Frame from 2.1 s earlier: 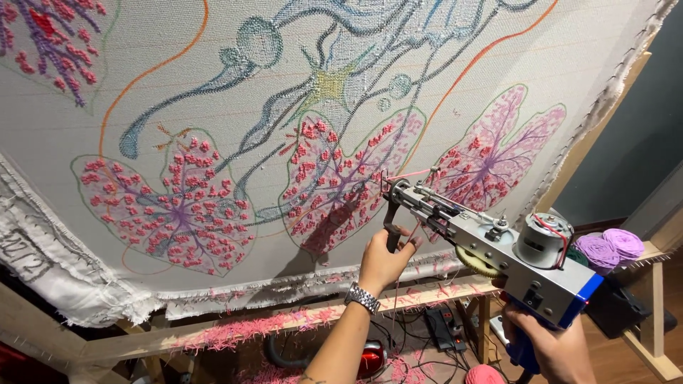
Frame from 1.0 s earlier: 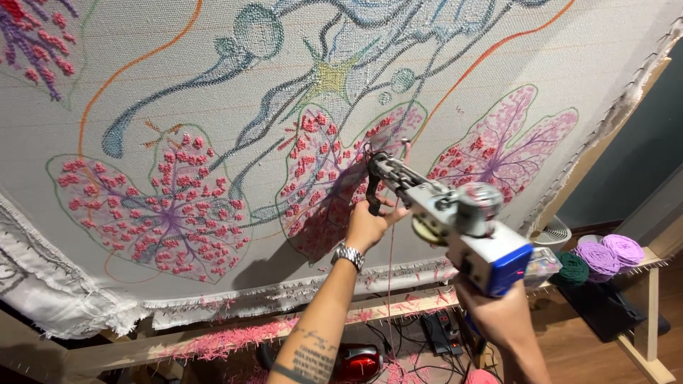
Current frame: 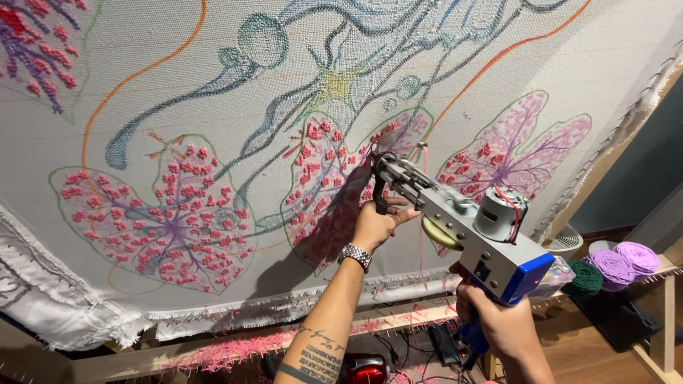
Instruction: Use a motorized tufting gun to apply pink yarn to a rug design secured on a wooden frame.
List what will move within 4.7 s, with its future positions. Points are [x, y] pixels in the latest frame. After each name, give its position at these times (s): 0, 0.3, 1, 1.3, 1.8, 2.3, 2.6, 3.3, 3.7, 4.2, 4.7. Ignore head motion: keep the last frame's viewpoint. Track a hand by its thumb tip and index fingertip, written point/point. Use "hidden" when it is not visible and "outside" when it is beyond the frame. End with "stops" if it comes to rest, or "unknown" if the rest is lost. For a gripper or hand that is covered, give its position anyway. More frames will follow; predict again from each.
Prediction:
silver and blue tufting gun: [470, 233] [494, 242] [540, 272] [529, 269] [515, 255] [470, 240] [480, 246] [532, 282] [518, 269] [505, 249] [477, 241]
left hand: [414, 211]/[403, 206] [420, 223]/[425, 212] [440, 249]/[450, 232] [446, 256]/[452, 256] [441, 243]/[444, 243] [418, 219]/[417, 226] [419, 222]/[418, 222] [449, 248]/[453, 257] [440, 248]/[443, 255] [435, 234]/[427, 240] [419, 216]/[418, 218]
right hand: [467, 286]/[464, 284] [498, 300]/[494, 290] [557, 339]/[545, 320] [556, 339]/[545, 323] [532, 322]/[521, 307] [477, 305]/[481, 295] [484, 307]/[483, 303] [554, 353]/[546, 326] [543, 339]/[539, 328] [513, 315]/[507, 304] [480, 300]/[476, 294]

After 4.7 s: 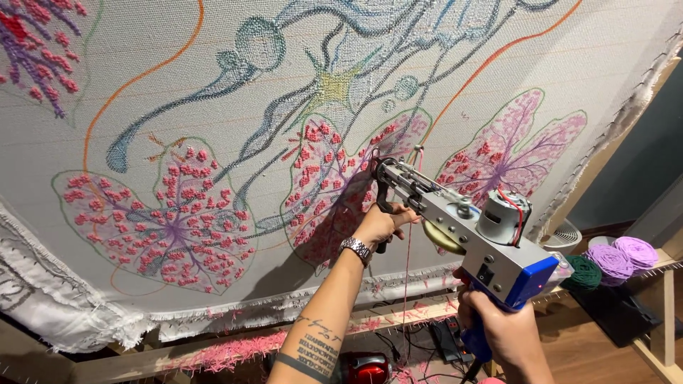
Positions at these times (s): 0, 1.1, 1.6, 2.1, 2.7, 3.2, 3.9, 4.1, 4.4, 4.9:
silver and blue tufting gun: [470, 235] [519, 258] [553, 257] [561, 264] [544, 271] [529, 271] [507, 261] [503, 258] [491, 243] [467, 230]
left hand: [413, 212]/[412, 214] [444, 233]/[437, 232] [433, 208]/[430, 199] [382, 182]/[390, 182] [445, 245]/[445, 230] [450, 252]/[446, 253] [438, 252]/[430, 255] [436, 249]/[429, 252] [430, 231]/[428, 232] [415, 212]/[411, 215]
right hand: [473, 292]/[469, 286] [537, 328]/[527, 310] [559, 326]/[545, 312] [568, 338]/[556, 319] [568, 349]/[551, 324] [555, 345]/[536, 323] [527, 335]/[511, 317] [524, 331]/[508, 314] [504, 312]/[488, 289] [469, 289]/[467, 281]

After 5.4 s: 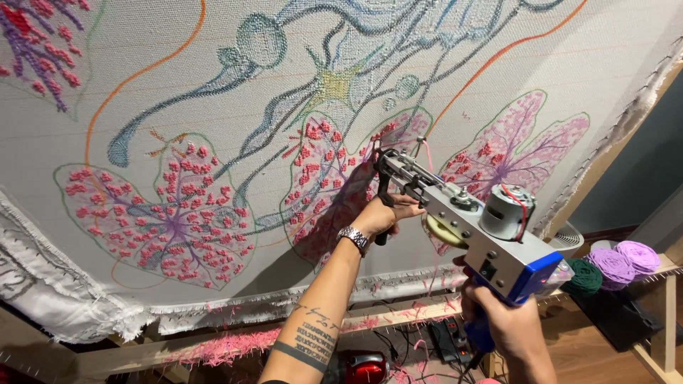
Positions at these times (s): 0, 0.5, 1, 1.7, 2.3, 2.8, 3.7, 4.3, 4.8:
silver and blue tufting gun: [474, 228] [527, 260] [527, 259] [511, 249] [540, 278] [530, 265] [479, 226] [473, 224] [473, 227]
left hand: [418, 208]/[416, 205] [446, 230]/[455, 235] [438, 250]/[443, 254] [434, 237]/[441, 240] [448, 247]/[457, 250] [443, 247]/[450, 252] [421, 210]/[425, 216] [416, 204]/[417, 209] [412, 207]/[413, 209]
right hand: [472, 287]/[470, 275] [542, 333]/[527, 309] [548, 334]/[532, 317] [530, 321]/[522, 309] [549, 341]/[545, 336] [543, 335]/[532, 324] [481, 286]/[476, 277] [471, 283]/[459, 268] [467, 285]/[457, 270]

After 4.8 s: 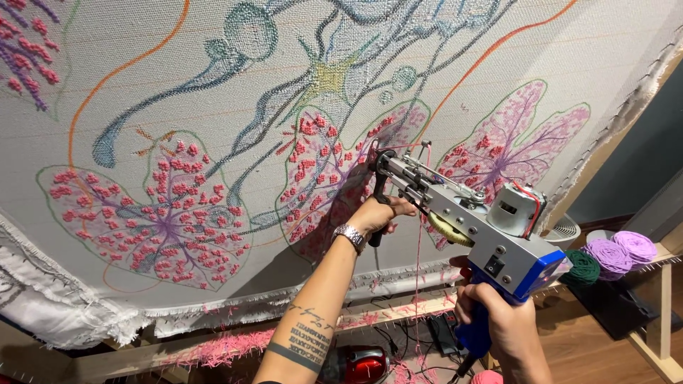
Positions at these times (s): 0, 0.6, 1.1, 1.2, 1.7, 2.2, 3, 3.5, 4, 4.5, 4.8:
silver and blue tufting gun: [474, 226] [470, 227] [460, 229] [462, 230] [468, 226] [511, 248] [549, 261] [551, 267] [547, 274] [561, 297] [575, 302]
left hand: [411, 205]/[411, 207] [409, 206]/[409, 208] [400, 202]/[387, 210] [400, 203]/[386, 210] [404, 199]/[389, 208] [441, 227]/[440, 229] [441, 212]/[442, 204] [396, 175]/[400, 182] [422, 218]/[424, 208] [468, 286]/[477, 273] [457, 283]/[477, 280]
right hand: [470, 287]/[459, 271] [469, 289]/[463, 277] [462, 287]/[460, 282] [463, 285]/[458, 278] [466, 286]/[458, 278] [522, 320]/[514, 303] [559, 334]/[540, 322] [562, 336]/[549, 326] [566, 349]/[536, 322] [578, 353]/[561, 323] [588, 351]/[554, 321]

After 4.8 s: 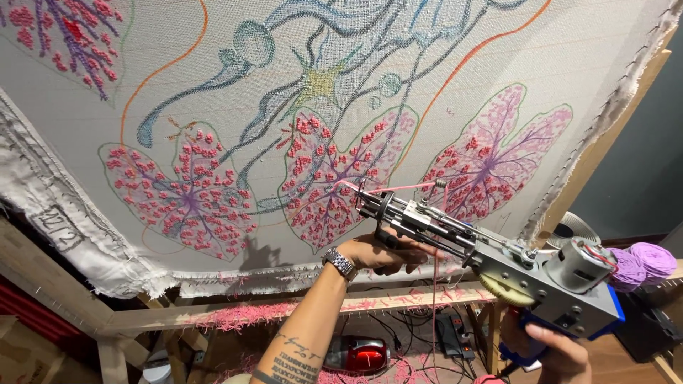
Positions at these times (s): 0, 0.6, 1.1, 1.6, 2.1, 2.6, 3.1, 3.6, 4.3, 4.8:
silver and blue tufting gun: [519, 279] [485, 247] [476, 243] [474, 241] [458, 230] [436, 236] [428, 235] [427, 248] [449, 230] [460, 218]
left hand: [408, 253]/[429, 254] [388, 261]/[384, 258] [389, 269]/[395, 264] [382, 258]/[387, 248] [377, 259]/[391, 256] [362, 278]/[375, 269] [352, 279]/[370, 278] [348, 291]/[359, 282] [363, 268]/[377, 260] [375, 256]/[387, 253]
right hand: [532, 329]/[511, 304] [504, 287]/[474, 274] [505, 289]/[474, 276] [507, 288]/[476, 273] [499, 266]/[487, 259] [468, 259]/[472, 264] [462, 257]/[467, 259] [461, 282]/[462, 269] [483, 276]/[469, 271] [493, 264]/[480, 264]

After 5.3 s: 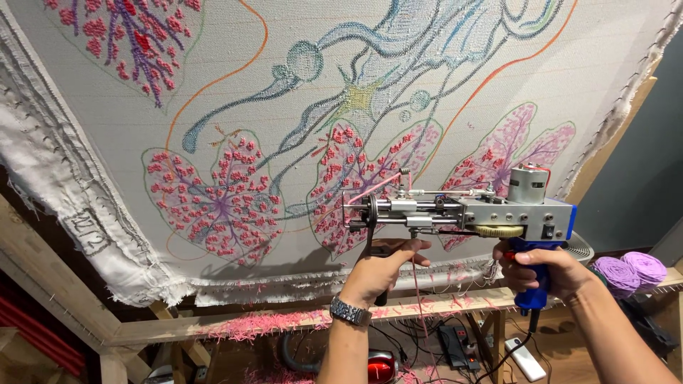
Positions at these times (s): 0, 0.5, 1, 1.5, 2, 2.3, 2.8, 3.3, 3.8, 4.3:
silver and blue tufting gun: [493, 215] [519, 218] [522, 214] [510, 215] [494, 209] [460, 214] [464, 215] [469, 214] [471, 206] [516, 230]
left hand: [417, 244]/[428, 247] [427, 236]/[435, 240] [431, 224]/[429, 233] [428, 224]/[426, 239] [418, 213]/[418, 226] [404, 204]/[404, 215] [402, 203]/[401, 214] [400, 201]/[398, 211] [402, 197]/[400, 207] [449, 224]/[455, 221]
right hand: [521, 258]/[497, 258] [548, 267]/[531, 261] [544, 269]/[533, 259] [533, 267]/[530, 261] [506, 257]/[501, 246] [469, 259]/[476, 246] [464, 264]/[466, 257] [464, 258]/[460, 253] [467, 252]/[465, 244] [531, 289]/[525, 275]

